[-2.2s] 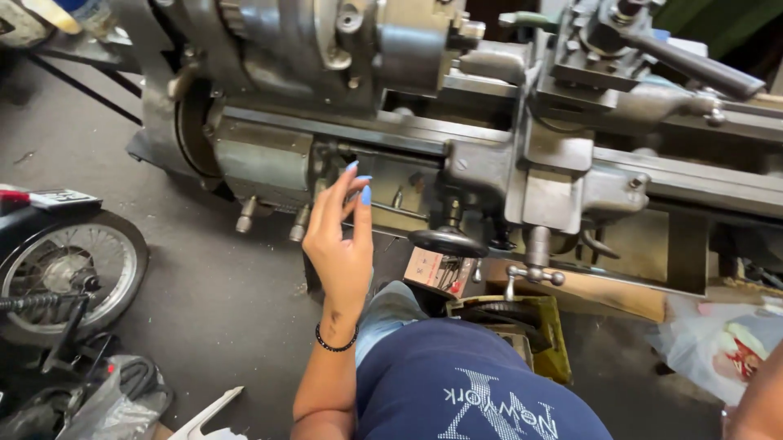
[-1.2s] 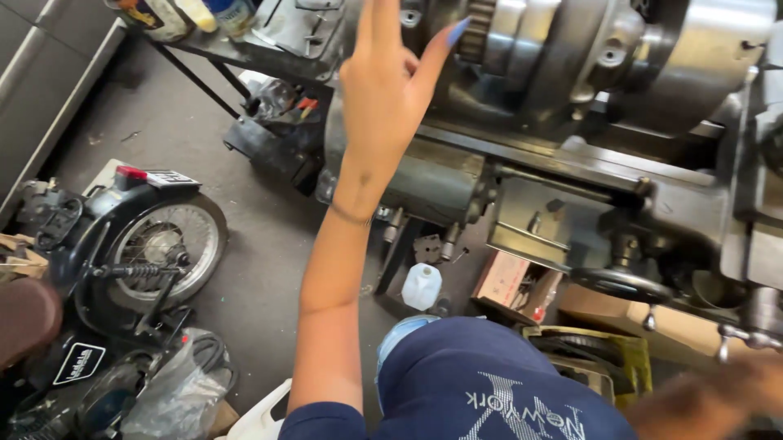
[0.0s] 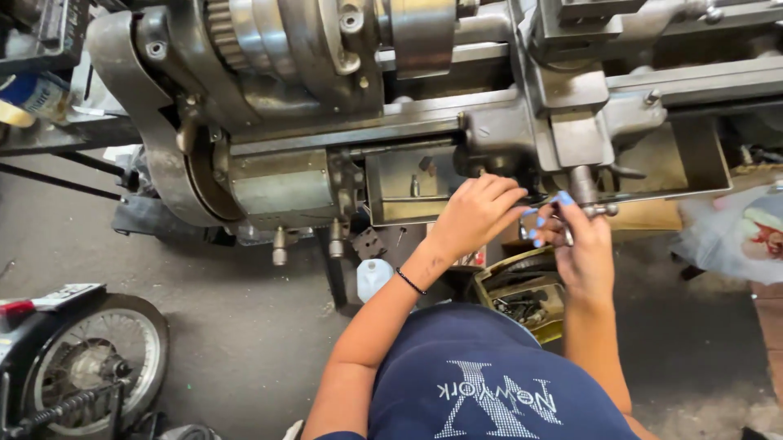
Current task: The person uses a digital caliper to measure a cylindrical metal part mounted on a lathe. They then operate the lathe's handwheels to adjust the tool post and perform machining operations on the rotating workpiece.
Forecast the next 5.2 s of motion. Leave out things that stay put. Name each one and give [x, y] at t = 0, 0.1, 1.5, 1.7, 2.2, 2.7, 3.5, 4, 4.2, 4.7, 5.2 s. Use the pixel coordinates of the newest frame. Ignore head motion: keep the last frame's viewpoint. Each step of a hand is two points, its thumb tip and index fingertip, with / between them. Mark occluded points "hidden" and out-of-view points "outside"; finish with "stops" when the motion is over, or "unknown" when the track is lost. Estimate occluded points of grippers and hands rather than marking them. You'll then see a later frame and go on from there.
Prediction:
dark round carriage handwheel: [502, 199] [504, 199] [484, 207] [480, 205] stops
steel ball-ended cross-slide crank: [589, 210] [587, 209] [579, 212] [579, 212] [579, 212] [576, 210] [572, 211] [576, 211] [578, 208] [579, 206] [572, 213]
left hand: [524, 209]/[523, 191] [534, 211]/[529, 196] [541, 214]/[526, 199] [524, 219]/[516, 204] [469, 212]/[462, 205] [472, 211]/[464, 206] [490, 209]/[477, 202] [529, 215]/[518, 203] [529, 213]/[515, 201] [522, 218]/[514, 202] [479, 209]/[472, 198]
right hand: [563, 198]/[556, 198] [567, 201]/[573, 193] [516, 215]/[478, 224] [490, 231]/[494, 225] [525, 222]/[530, 208] [575, 203]/[579, 223] [541, 233]/[578, 226] [541, 214]/[578, 226] [556, 205]/[578, 224] [573, 202]/[583, 224] [562, 218]/[567, 232]

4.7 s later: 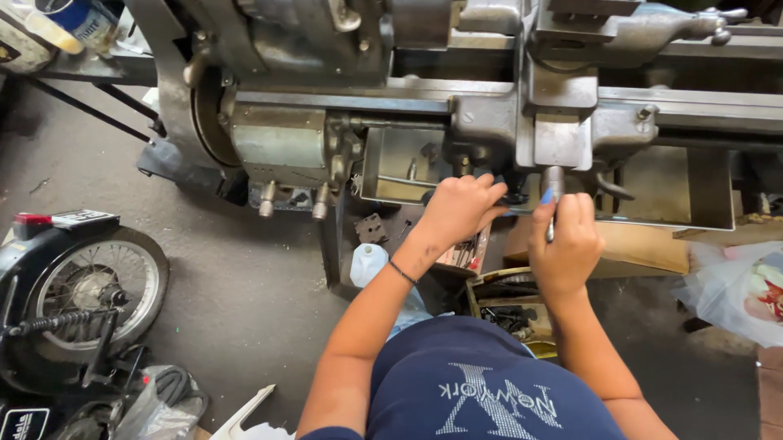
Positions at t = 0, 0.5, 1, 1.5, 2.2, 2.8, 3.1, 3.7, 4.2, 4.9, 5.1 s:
dark round carriage handwheel: [466, 199] [458, 198] [459, 194] [453, 191] [449, 189] [452, 190] [452, 191] [461, 193] [457, 193] stops
steel ball-ended cross-slide crank: [554, 207] [544, 211] [543, 210] [549, 213] [546, 211] [548, 211] [538, 211] [541, 209] stops
left hand: [502, 213]/[496, 195] [460, 195]/[454, 182] [436, 191]/[439, 185] [483, 200]/[478, 187] [471, 197]/[466, 181] [477, 198]/[471, 185] [480, 202]/[473, 187] [487, 212]/[492, 191] [487, 207]/[478, 190] stops
right hand: [549, 201]/[555, 225] [532, 213]/[536, 229] [514, 218]/[523, 229] [495, 233]/[499, 218] [528, 222]/[549, 210] [546, 212]/[553, 217] [543, 197]/[510, 221] [566, 205]/[525, 221] [522, 211]/[540, 221] [555, 238]/[553, 219] [553, 240]/[554, 220]

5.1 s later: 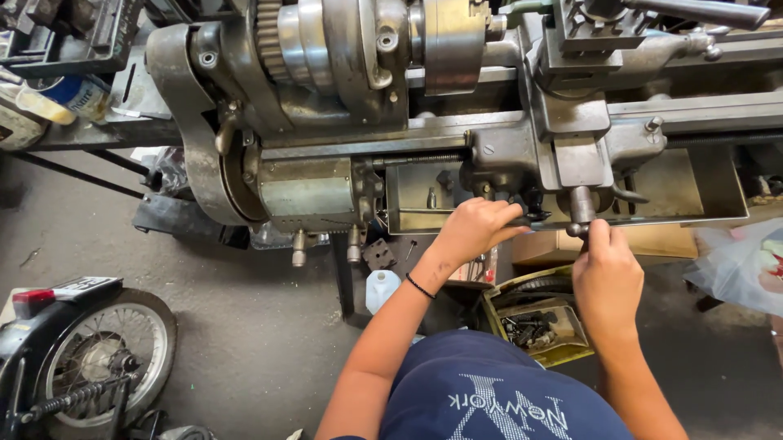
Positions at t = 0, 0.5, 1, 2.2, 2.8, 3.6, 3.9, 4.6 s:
steel ball-ended cross-slide crank: [585, 229] [583, 231] [599, 218] [601, 228] [602, 227] [590, 230] [600, 229] [605, 230]
left hand: [526, 230]/[512, 219] [517, 230]/[510, 215] [537, 233]/[524, 211] [539, 228]/[528, 214] [540, 229]/[528, 214] [538, 226]/[523, 211] [540, 229]/[526, 213] [530, 230]/[518, 217]
right hand: [596, 255]/[595, 237] [575, 238]/[611, 217] [604, 226]/[593, 216] [569, 232]/[621, 210] [598, 245]/[581, 227] [579, 238]/[596, 229] [589, 240]/[609, 221] [574, 251]/[559, 233]

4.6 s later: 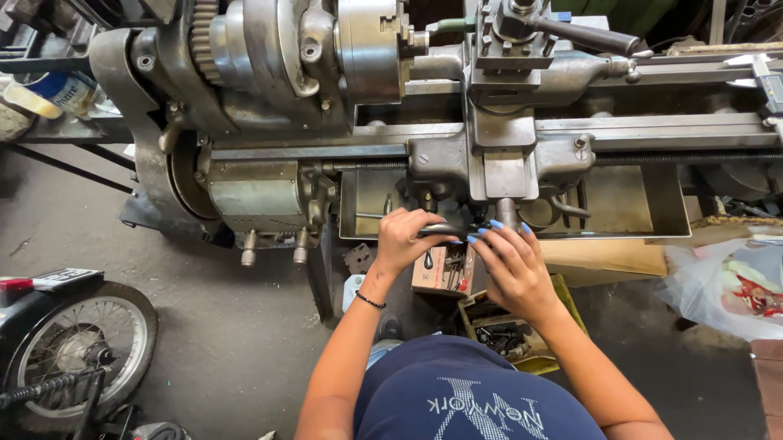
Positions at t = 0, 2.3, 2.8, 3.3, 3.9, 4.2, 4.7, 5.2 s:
dark round carriage handwheel: [431, 231] [392, 251] [392, 251] [392, 251] [425, 230] stops
steel ball-ended cross-slide crank: [508, 238] hidden [481, 250] [481, 250] [481, 250] [498, 253] [501, 248] [504, 247]
right hand: [487, 258]/[471, 240] outside unknown

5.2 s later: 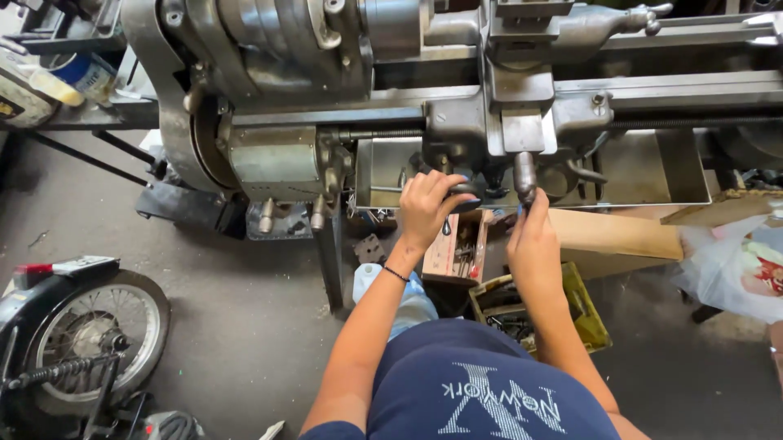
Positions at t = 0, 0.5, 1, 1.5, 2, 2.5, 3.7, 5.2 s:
right hand: [524, 215]/[535, 189] [524, 202]/[522, 173] [521, 207]/[522, 171] [498, 196]/[543, 210] [502, 200]/[540, 201] [500, 198]/[541, 199] [503, 199]/[541, 200] [498, 203]/[541, 200]

